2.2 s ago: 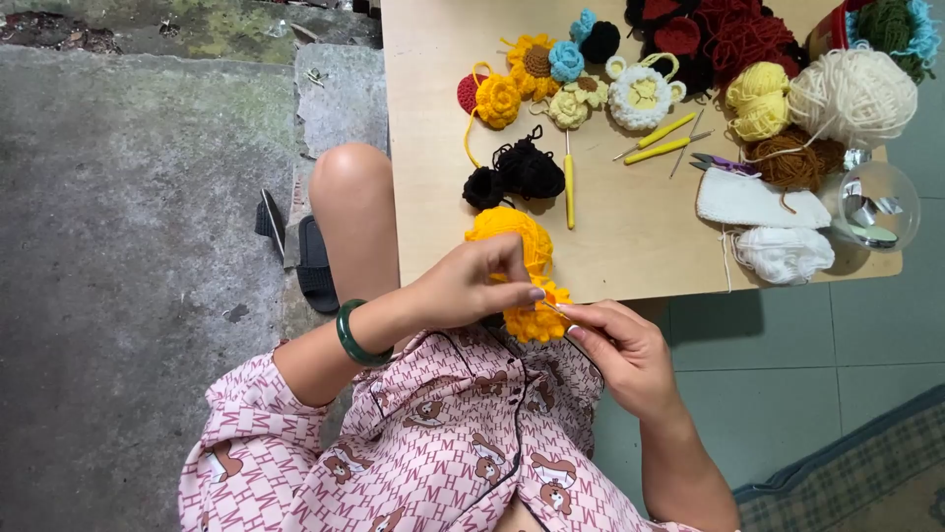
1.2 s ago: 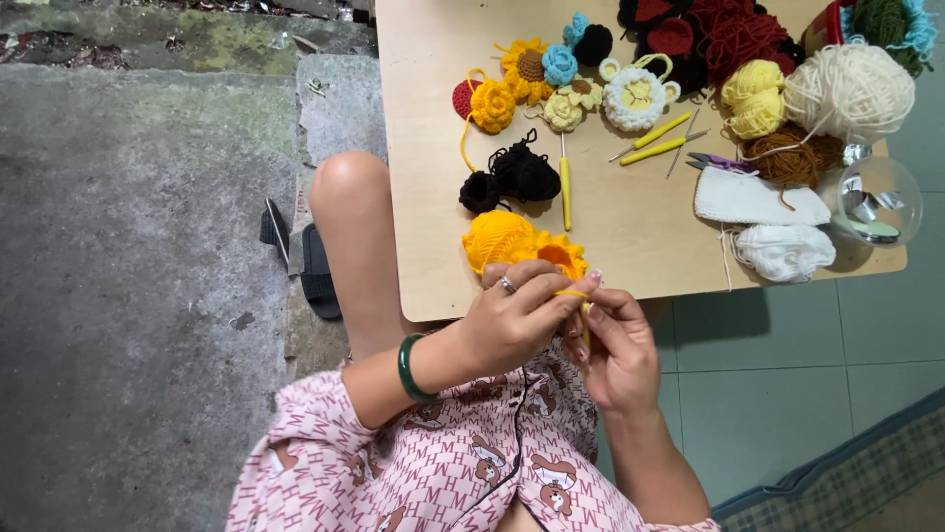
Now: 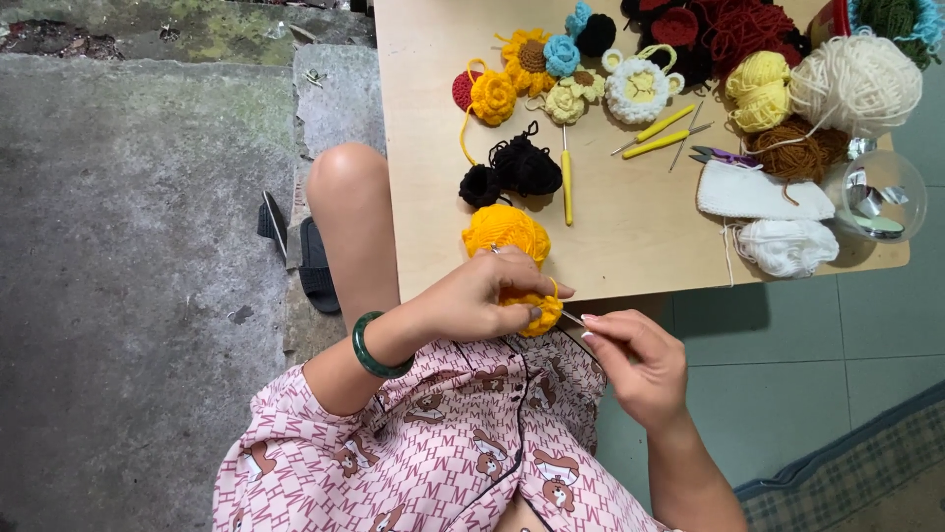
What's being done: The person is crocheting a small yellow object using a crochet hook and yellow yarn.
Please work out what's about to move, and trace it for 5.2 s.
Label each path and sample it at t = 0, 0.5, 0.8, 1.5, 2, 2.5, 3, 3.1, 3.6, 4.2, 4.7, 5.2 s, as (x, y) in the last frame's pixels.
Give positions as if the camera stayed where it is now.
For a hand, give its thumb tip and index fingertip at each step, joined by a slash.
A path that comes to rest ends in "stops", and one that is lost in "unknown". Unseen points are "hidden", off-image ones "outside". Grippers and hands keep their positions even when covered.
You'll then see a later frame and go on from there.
yellow crochet piece: (537, 313) (545, 311) (544, 310) (559, 261) (539, 302) (544, 309) (551, 274) (562, 284) (562, 298) (555, 309) stops
left hand: (536, 311)/(558, 292) (544, 327)/(566, 283) (550, 333)/(566, 288) (552, 289)/(571, 261) (541, 305)/(556, 283) (544, 312)/(563, 288) (554, 307)/(581, 285) (560, 308)/(577, 275) (554, 310)/(568, 289) (547, 313)/(572, 287) (553, 329)/(574, 292) (550, 323)/(578, 279)
right hand: (586, 332)/(583, 323) (573, 321)/(563, 292) (575, 326)/(569, 297) (579, 307)/(574, 290) (571, 315)/(574, 306) (580, 338)/(576, 321) (580, 312)/(572, 285) (591, 312)/(586, 281) (592, 326)/(590, 297) (589, 328)/(581, 304) (590, 320)/(587, 294) (586, 319)/(587, 294)

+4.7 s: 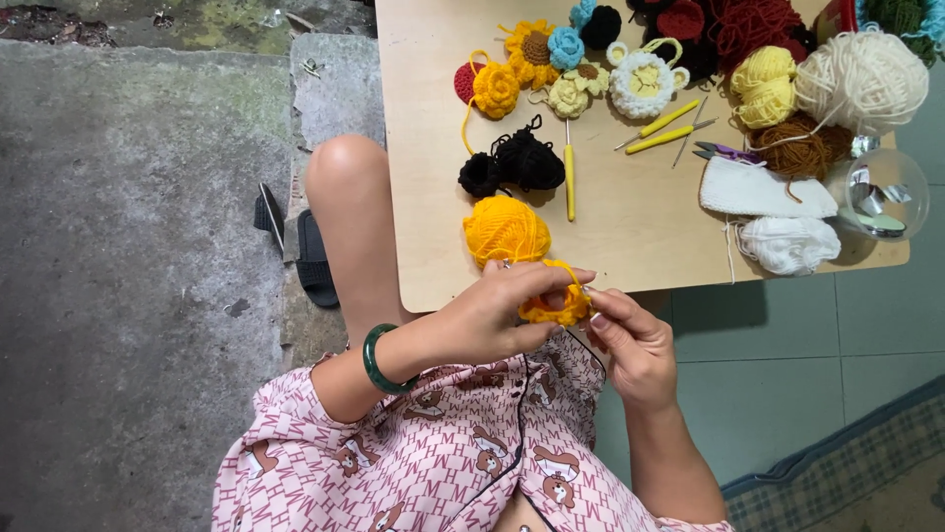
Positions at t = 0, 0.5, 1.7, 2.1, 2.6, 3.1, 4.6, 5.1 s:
yellow crochet piece: (558, 303) (555, 301) (554, 255) (558, 236) (551, 226) (560, 257) (559, 277) (546, 281)
yellow-handled crochet hook: (594, 307) (587, 311) hidden (587, 290) (577, 288) (568, 294) hidden hidden
left hand: (556, 328)/(578, 290) (553, 322)/(582, 278) (553, 298)/(573, 283) (559, 276)/(593, 253) (543, 266)/(586, 232) (553, 290)/(543, 198) (549, 283)/(555, 257) (555, 302)/(554, 266)
right hand: (592, 319)/(590, 292) (588, 317)/(589, 292) (597, 314)/(575, 289) (586, 299)/(581, 270) (577, 296)/(576, 258) (567, 293)/(568, 261) (564, 306)/(562, 272) (568, 307)/(566, 285)

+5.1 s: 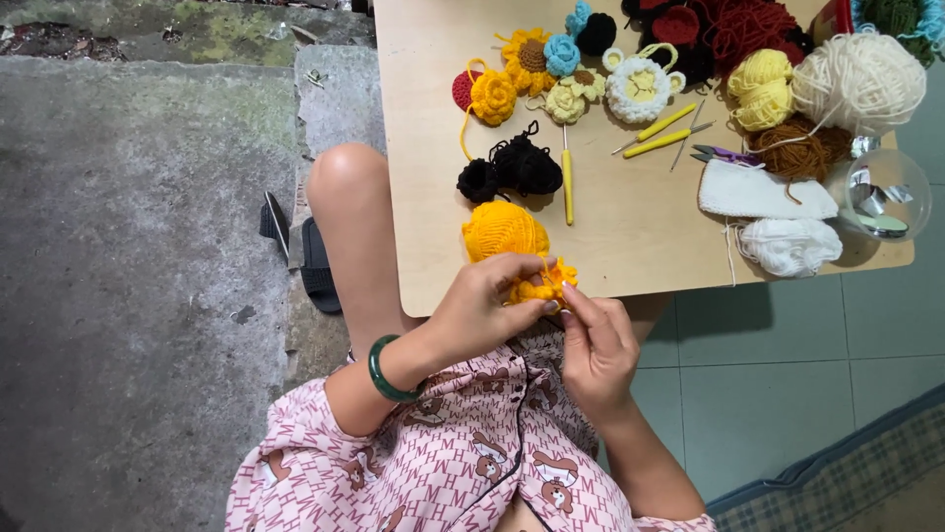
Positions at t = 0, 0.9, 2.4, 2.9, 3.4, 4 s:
yellow crochet piece: (543, 285) (550, 320) (555, 284) (542, 329) (522, 333) (536, 278)
left hand: (553, 305)/(551, 270) (540, 324)/(557, 299) (571, 303)/(580, 285) (564, 327)/(573, 265) (542, 320)/(562, 278) (557, 307)/(581, 292)
right hand: (567, 311)/(564, 289) (584, 331)/(574, 294) (581, 317)/(574, 292) (582, 324)/(590, 308) (592, 333)/(584, 329) (579, 323)/(570, 301)

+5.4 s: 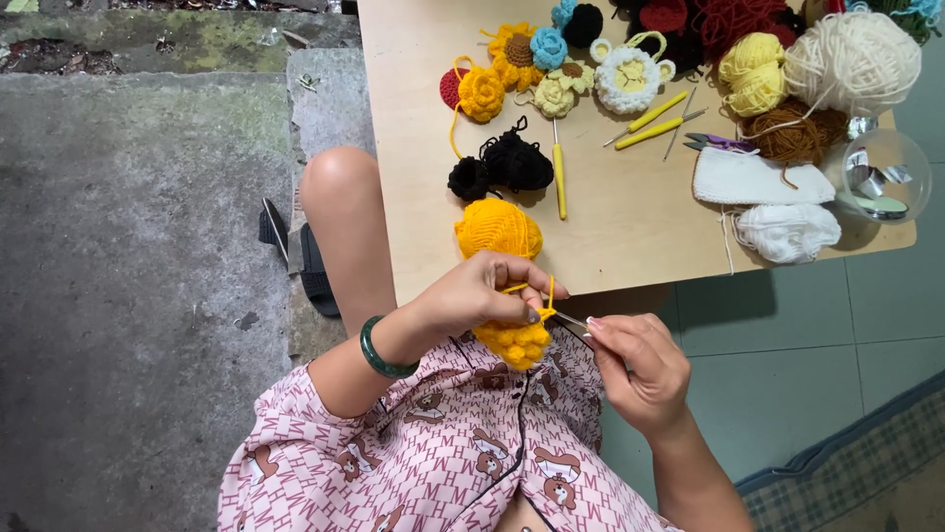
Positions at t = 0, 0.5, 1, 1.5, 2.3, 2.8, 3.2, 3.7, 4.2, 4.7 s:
yellow crochet piece: (515, 340) (531, 334) (548, 300) (536, 316) (549, 285) (539, 302) (544, 313) (550, 278) (527, 319) (553, 300)
yellow-handled crochet hook: (582, 325) (586, 332) (584, 327) (581, 317) (576, 299) (578, 309) (579, 317) (577, 305) (580, 315) (577, 322)
left hand: (536, 316)/(560, 294) (544, 326)/(563, 296) (563, 312)/(568, 269) (538, 328)/(560, 295) (566, 300)/(564, 263) (559, 318)/(571, 289) (559, 322)/(573, 289) (561, 297)/(565, 254) (538, 310)/(550, 272) (546, 306)/(570, 289)
right hand: (592, 333)/(586, 329) (590, 338)/(585, 316) (588, 321)/(584, 287) (610, 340)/(572, 320) (584, 305)/(574, 289) (604, 338)/(572, 310) (587, 326)/(569, 293) (582, 306)/(577, 289) (593, 323)/(585, 317) (584, 328)/(573, 311)

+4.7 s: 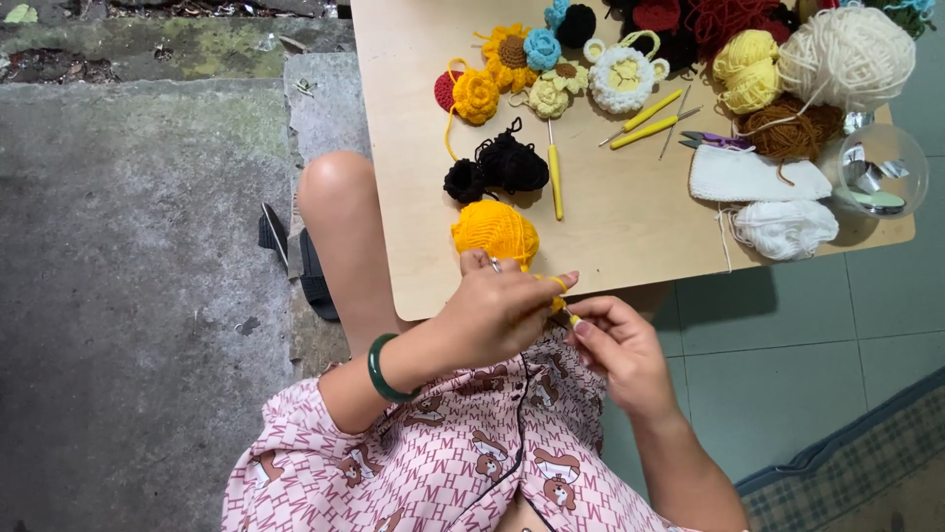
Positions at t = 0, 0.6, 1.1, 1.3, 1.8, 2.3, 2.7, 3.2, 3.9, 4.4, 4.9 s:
yellow crochet piece: (549, 300) (528, 323) (530, 329) (531, 285) (533, 320) (536, 308) (549, 272) (527, 307) (532, 314) (528, 321) (506, 269)
yellow-handled crochet hook: (574, 321) (585, 315) (585, 339) (572, 322) (567, 312) (601, 323) (574, 299) (571, 298) (567, 297) (568, 301) (567, 201)
left hand: (542, 306)/(566, 288) (540, 311)/(554, 268) (541, 322)/(557, 284) (540, 310)/(567, 294) (531, 319)/(552, 279) (538, 316)/(564, 280) (562, 292)/(559, 257) (531, 310)/(554, 286) (541, 319)/(551, 293) (532, 288)/(539, 308) (496, 238)/(510, 255)
right hand: (582, 327)/(570, 310) (587, 321)/(590, 316) (588, 345)/(577, 321) (578, 329)/(565, 300) (580, 334)/(566, 308) (610, 338)/(568, 305) (576, 299)/(572, 283) (600, 324)/(564, 306) (579, 306)/(550, 276) (574, 306)/(558, 272) (527, 399)/(506, 383)

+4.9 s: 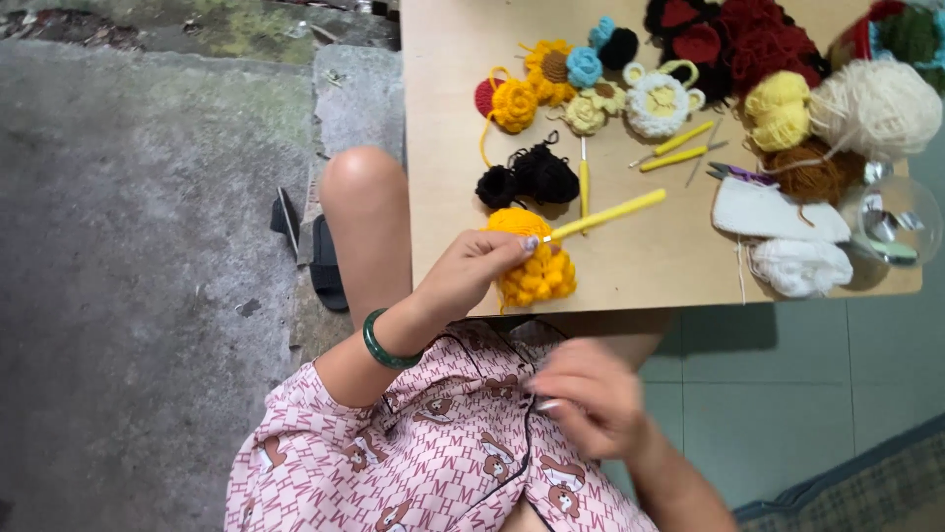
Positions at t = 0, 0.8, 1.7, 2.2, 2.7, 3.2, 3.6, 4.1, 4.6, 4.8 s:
yellow crochet piece: (536, 276) (469, 112) (500, 125) (517, 141) (519, 156) (519, 170) (530, 182) (566, 235) (565, 231) (545, 232)
yellow-handled crochet hook: (602, 216) (514, 27) (557, 49) (589, 83) (594, 108) (596, 126) (605, 152) (608, 258) (593, 233) (589, 235)
left hand: (529, 245)/(540, 264) (444, 90)/(468, 88) (479, 100)/(498, 99) (502, 116)/(522, 117) (513, 130)/(531, 135) (526, 139)/(541, 146) (545, 159)/(548, 169) (591, 243)/(591, 240) (573, 233)/(582, 213) (568, 224)/(574, 203)
right hand: (552, 405)/(531, 388) (439, 315)/(441, 310) (426, 325)/(434, 323) (443, 341)/(445, 337) (450, 324)/(446, 322) (432, 340)/(438, 323) (486, 385)/(471, 377) (601, 266)/(605, 239) (594, 248)/(586, 223) (594, 243)/(577, 221)

